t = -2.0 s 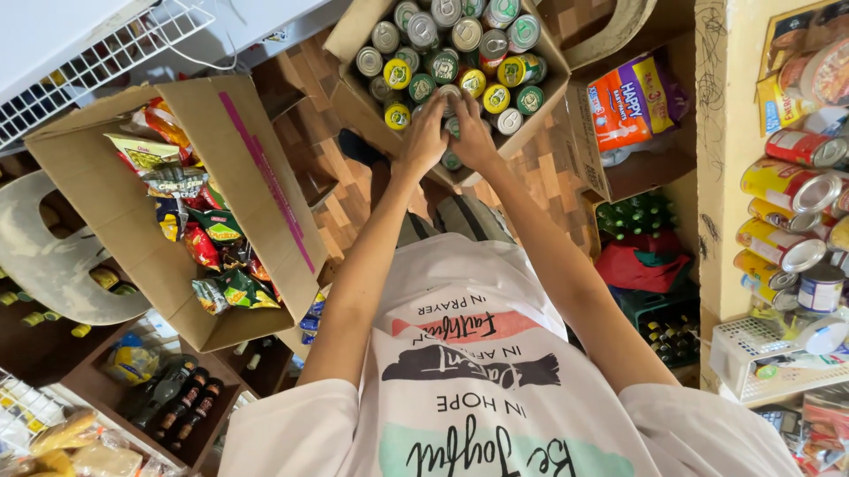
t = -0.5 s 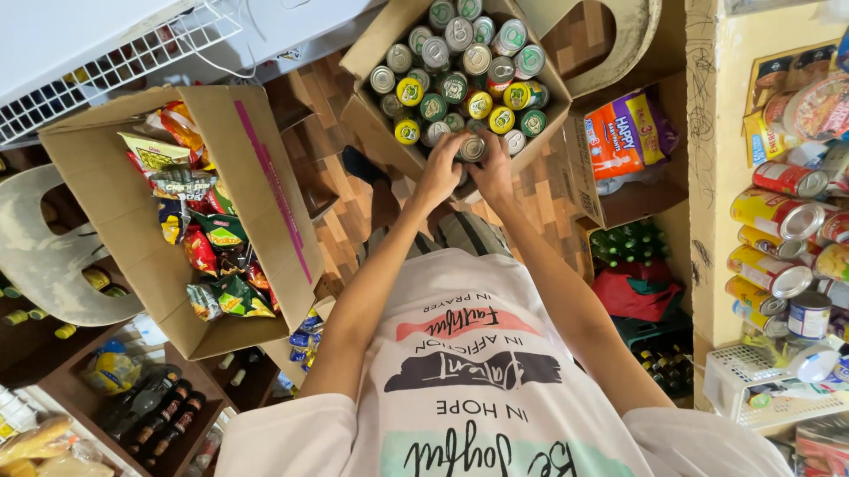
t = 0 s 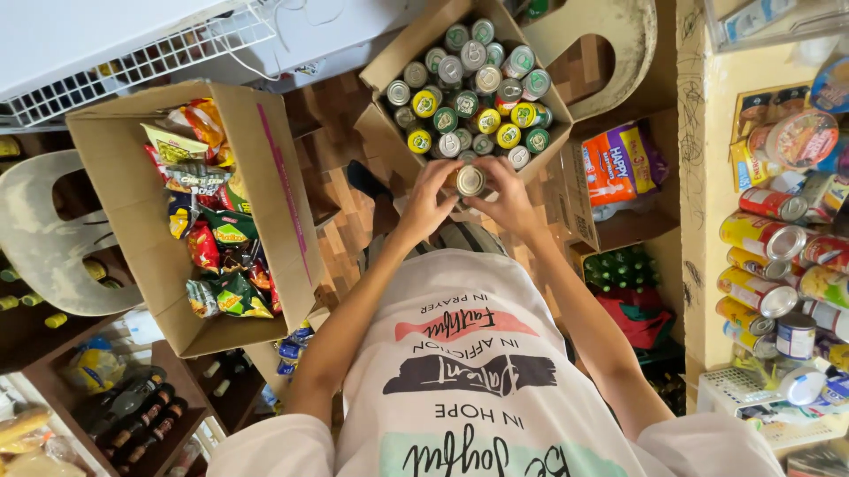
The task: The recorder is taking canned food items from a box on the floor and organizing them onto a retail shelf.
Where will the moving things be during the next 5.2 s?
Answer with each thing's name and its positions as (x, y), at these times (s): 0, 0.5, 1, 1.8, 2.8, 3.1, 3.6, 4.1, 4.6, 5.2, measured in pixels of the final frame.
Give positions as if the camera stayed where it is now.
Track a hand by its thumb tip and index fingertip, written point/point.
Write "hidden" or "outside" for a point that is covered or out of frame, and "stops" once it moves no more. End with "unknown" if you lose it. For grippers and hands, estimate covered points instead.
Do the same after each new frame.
yellow Argentina meat can: (468, 182) (432, 191) (350, 204) outside hidden hidden hidden hidden hidden hidden
left hand: (455, 196)/(460, 160) (432, 209)/(415, 158) (346, 222)/(313, 167) outside unknown
right hand: (465, 199)/(472, 161) (445, 204)/(449, 148) (376, 217)/(367, 140) (53, 194)/outside unknown

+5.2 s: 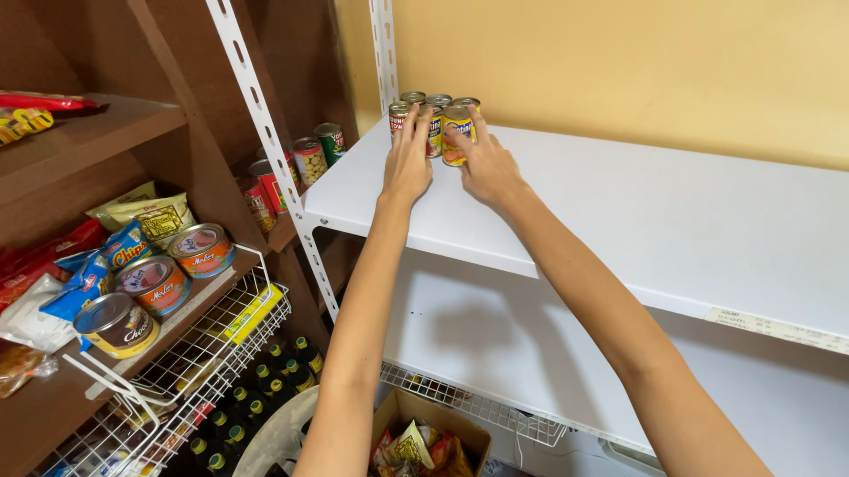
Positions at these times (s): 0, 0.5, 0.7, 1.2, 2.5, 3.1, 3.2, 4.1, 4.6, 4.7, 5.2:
yellow Argentina meat can: (456, 135) (455, 133) (454, 133) (456, 132) (457, 127) (457, 130) (458, 133) (474, 136) hidden hidden hidden
left hand: (419, 157)/(427, 107) (425, 157)/(432, 121) (425, 153)/(429, 122) (422, 161)/(428, 125) (426, 159)/(434, 123) (450, 148)/(449, 130) (460, 154)/(458, 138) (706, 387)/(705, 379) outside outside outside
right hand: (472, 161)/(450, 127) (469, 170)/(445, 131) (470, 169)/(443, 130) (467, 167)/(446, 130) (462, 161)/(444, 131) (466, 166)/(464, 137) (476, 163)/(475, 137) (726, 389)/(730, 383) outside outside outside

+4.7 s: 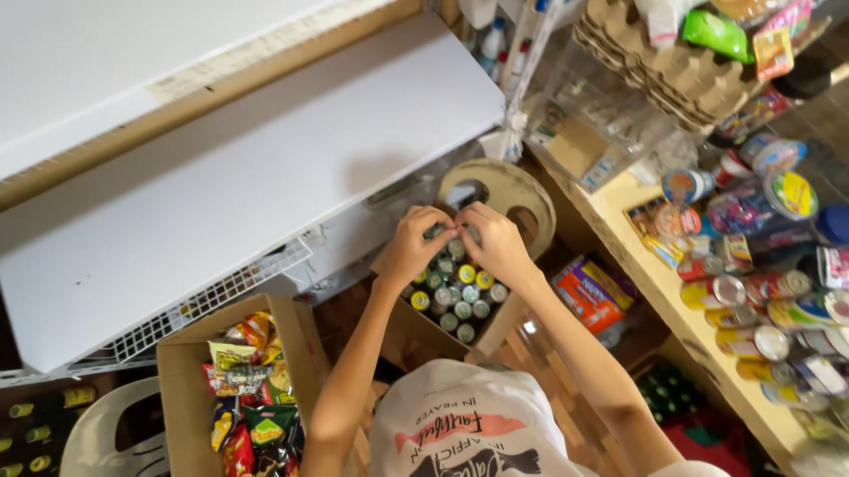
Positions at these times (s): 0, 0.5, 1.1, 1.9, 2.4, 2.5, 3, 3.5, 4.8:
Young's Town sardine can: hidden hidden hidden (412, 282) (412, 282) (409, 278) (424, 275) (432, 267) (432, 267)
left hand: (455, 232)/(450, 227) (477, 260)/(471, 256) (458, 299)/(455, 296) (427, 322)/(429, 314) (409, 299)/(401, 270) (409, 298)/(400, 268) (424, 299)/(417, 271) (444, 295)/(451, 276) (450, 286)/(443, 275)
right hand: (461, 231)/(462, 227) (482, 259)/(484, 254) (467, 305)/(463, 295) (439, 332)/(435, 315) (410, 305)/(422, 273) (413, 304)/(417, 271) (431, 301)/(435, 273) (465, 285)/(476, 261) (455, 292)/(462, 266)

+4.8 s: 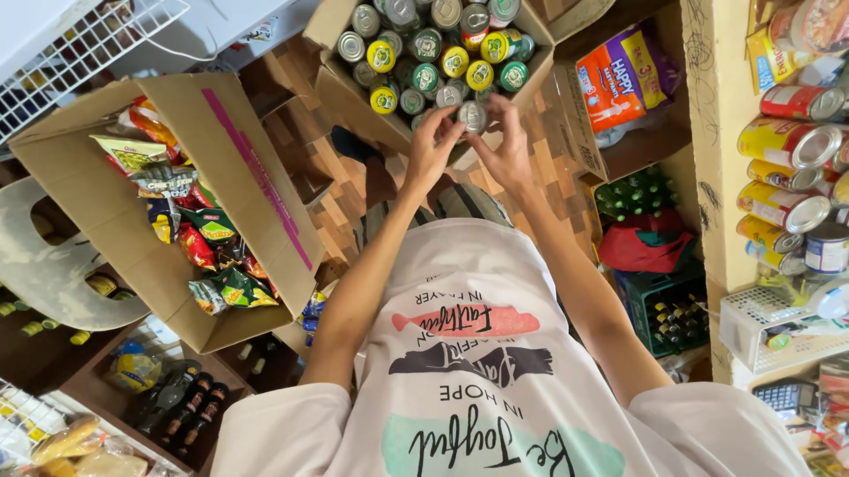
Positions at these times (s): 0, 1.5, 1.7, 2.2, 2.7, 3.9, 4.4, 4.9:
Young's Town sardine can: (472, 118) (282, 209) (228, 228) (13, 276) outside hidden hidden hidden
left hand: (462, 125)/(455, 106) (266, 210)/(251, 163) (220, 228)/(199, 181) (47, 267)/outside unknown
right hand: (467, 136)/(486, 100) (313, 218)/(282, 132) (270, 235)/(221, 147) (103, 263)/outside unknown

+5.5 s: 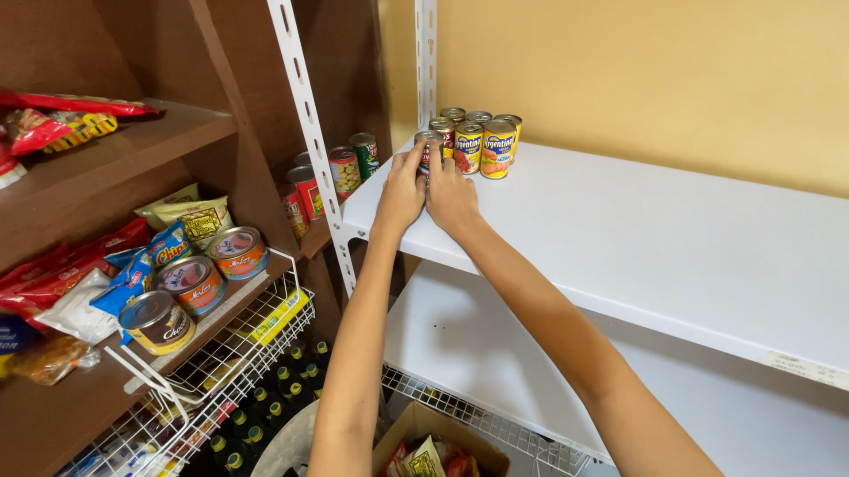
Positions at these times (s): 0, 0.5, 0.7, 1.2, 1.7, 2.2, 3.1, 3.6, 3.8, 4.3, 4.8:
left hand: (421, 178)/(422, 137) (424, 181)/(423, 133) (425, 179)/(424, 132) (425, 181)/(424, 133) (424, 180)/(425, 133) (425, 179)/(423, 134) (662, 476)/(660, 470) outside outside outside outside
right hand: (425, 182)/(437, 140) (426, 184)/(439, 139) (426, 184)/(439, 137) (426, 183)/(439, 139) (425, 183)/(441, 138) (436, 190)/(451, 149) outside outside outside outside outside

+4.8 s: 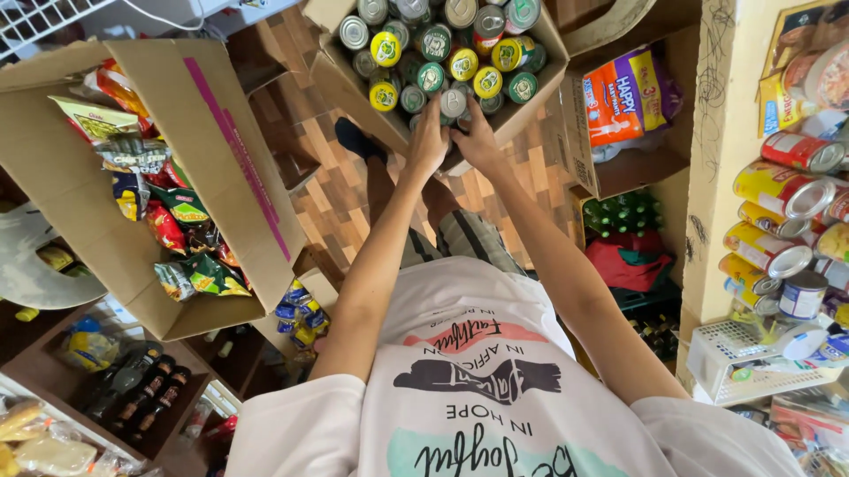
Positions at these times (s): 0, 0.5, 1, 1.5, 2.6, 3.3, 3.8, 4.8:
Young's Town sardine can: (452, 106) (467, 125) (444, 124) (259, 188) hidden hidden hidden hidden
left hand: (447, 124)/(437, 87) (463, 139)/(452, 105) (449, 142)/(428, 103) (253, 170)/(223, 126) unknown
right hand: (450, 131)/(470, 90) (471, 147)/(483, 105) (457, 145)/(465, 99) (285, 198)/(260, 135) unknown

